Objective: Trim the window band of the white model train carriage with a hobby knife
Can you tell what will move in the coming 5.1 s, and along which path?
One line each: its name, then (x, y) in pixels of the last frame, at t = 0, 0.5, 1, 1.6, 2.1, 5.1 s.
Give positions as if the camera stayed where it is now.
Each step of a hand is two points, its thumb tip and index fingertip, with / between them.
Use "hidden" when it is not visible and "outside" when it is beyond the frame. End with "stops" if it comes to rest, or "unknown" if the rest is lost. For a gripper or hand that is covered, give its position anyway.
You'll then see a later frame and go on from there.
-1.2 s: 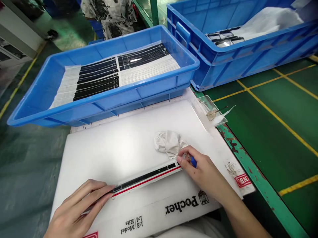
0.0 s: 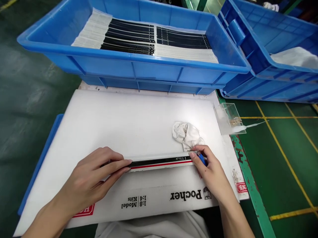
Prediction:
black window strip: (158, 161) (141, 163) (143, 163) (149, 162) (149, 164) (124, 175)
white model train carriage: (159, 163) (142, 164) (143, 165) (149, 164) (151, 165) hidden
left hand: (124, 166)/(133, 163) (160, 183)/(166, 166) (185, 189)/(188, 161) (165, 185)/(163, 160) (142, 190)/(135, 166) (101, 201)/(95, 176)

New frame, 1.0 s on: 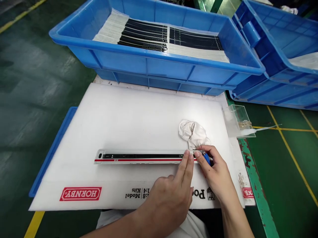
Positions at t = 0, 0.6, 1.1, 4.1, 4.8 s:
black window strip: (148, 156) (154, 156) (154, 157) (132, 163) (154, 160)
white model train carriage: (148, 158) (154, 158) (156, 159) hidden (158, 159)
left hand: (189, 186)/(193, 158) (169, 179)/(169, 155) (146, 181)/(142, 156) (108, 187)/(105, 162) (109, 165)/(105, 159)

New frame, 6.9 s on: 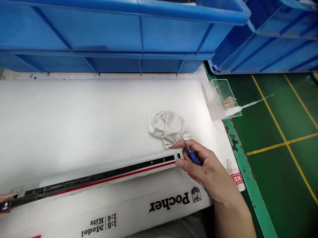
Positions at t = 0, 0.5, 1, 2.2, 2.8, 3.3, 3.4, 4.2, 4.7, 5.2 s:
white model train carriage: (98, 180) (99, 179) outside stops
blue hobby knife: (193, 157) (189, 156) (234, 204) hidden hidden hidden hidden (193, 126) hidden hidden
white cloth: (168, 128) (168, 128) (168, 128) (168, 128) (168, 128) (168, 128) (168, 128) (163, 132) (179, 222) hidden
right hand: (174, 159)/(173, 149) (172, 151)/(173, 150) (208, 188)/(194, 139) unknown

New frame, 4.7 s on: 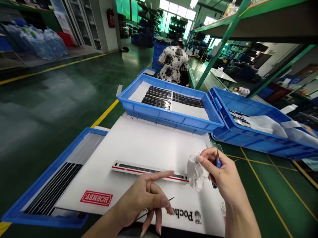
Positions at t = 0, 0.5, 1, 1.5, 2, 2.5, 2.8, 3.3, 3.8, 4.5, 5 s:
black window strip: (143, 216) (183, 192) (146, 204) (140, 205) (140, 221) (148, 205) (149, 210) (150, 215) (150, 220) (168, 222) (167, 221)
blue hobby knife: (218, 165) (204, 168) (205, 184) (225, 187) (199, 175) (193, 221) (185, 216) (190, 225) (189, 226) stops
white cloth: (197, 173) (182, 187) (179, 177) (169, 166) (175, 190) (157, 183) (160, 186) (166, 191) (167, 193) stops
left hand: (170, 200)/(173, 173) (185, 198)/(177, 191) (174, 177)/(174, 179) (155, 167)/(154, 170) (158, 190)/(161, 199) (163, 203)/(165, 203) (163, 206)/(160, 220) (164, 211)/(167, 212) (165, 216)/(168, 218) (163, 217)/(169, 223) (163, 217)/(161, 230)
right hand: (198, 155)/(202, 161) (181, 167)/(183, 163) (183, 171)/(183, 180) (211, 168)/(206, 163) (176, 167)/(173, 174) (176, 231)/(172, 200) (179, 215)/(177, 228) (172, 226)/(176, 233) (173, 234)/outside outside outside/(178, 230)

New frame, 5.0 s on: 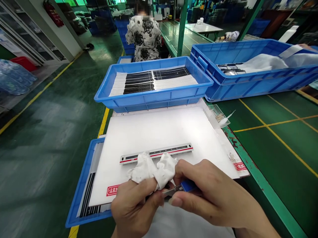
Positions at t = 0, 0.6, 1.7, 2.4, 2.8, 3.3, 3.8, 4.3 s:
black window strip: (167, 188) (168, 184) (169, 190) (166, 200) stops
blue hobby knife: (186, 186) (186, 182) (186, 187) (186, 195) (183, 197) stops
white cloth: (154, 169) (153, 167) (153, 171) (149, 178) stops
left hand: (162, 186)/(163, 196) (163, 180)/(163, 191) (160, 187)/(167, 192) (166, 203)/(168, 185) (163, 204)/(168, 190) (162, 198)/(166, 200) (163, 202)/(166, 200) (162, 201)/(166, 201)
right hand: (165, 202)/(178, 191) (166, 197)/(176, 189) (170, 201)/(177, 192) (169, 213)/(180, 200) (165, 217)/(179, 204) (162, 216)/(176, 202) (162, 212)/(177, 203) (163, 218)/(179, 205)

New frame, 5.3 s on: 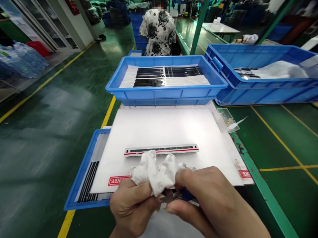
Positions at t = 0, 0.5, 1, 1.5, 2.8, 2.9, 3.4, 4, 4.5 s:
black window strip: (166, 194) (167, 195) (165, 196) (166, 196) (169, 203) (169, 202) (169, 200) (168, 195) (167, 195)
blue hobby knife: (185, 194) (187, 196) (184, 199) (184, 201) (189, 207) (189, 206) (189, 203) (183, 196) (184, 196)
white cloth: (155, 172) (154, 172) (151, 174) (148, 174) (150, 179) (150, 178) (151, 177) (150, 174) (150, 173)
left hand: (169, 200)/(175, 190) (164, 198)/(172, 193) (168, 199)/(173, 202) (161, 199)/(171, 189) (166, 205)/(173, 193) (167, 205)/(173, 192) (167, 204)/(174, 192) (162, 198)/(167, 193) (164, 197)/(171, 188)
right hand: (168, 207)/(180, 202) (165, 209)/(177, 193) (171, 207)/(162, 156) (166, 212)/(157, 170) (172, 219)/(159, 175) (171, 220)/(159, 177) (172, 217)/(160, 178) (169, 208)/(158, 176) (166, 209)/(156, 175)

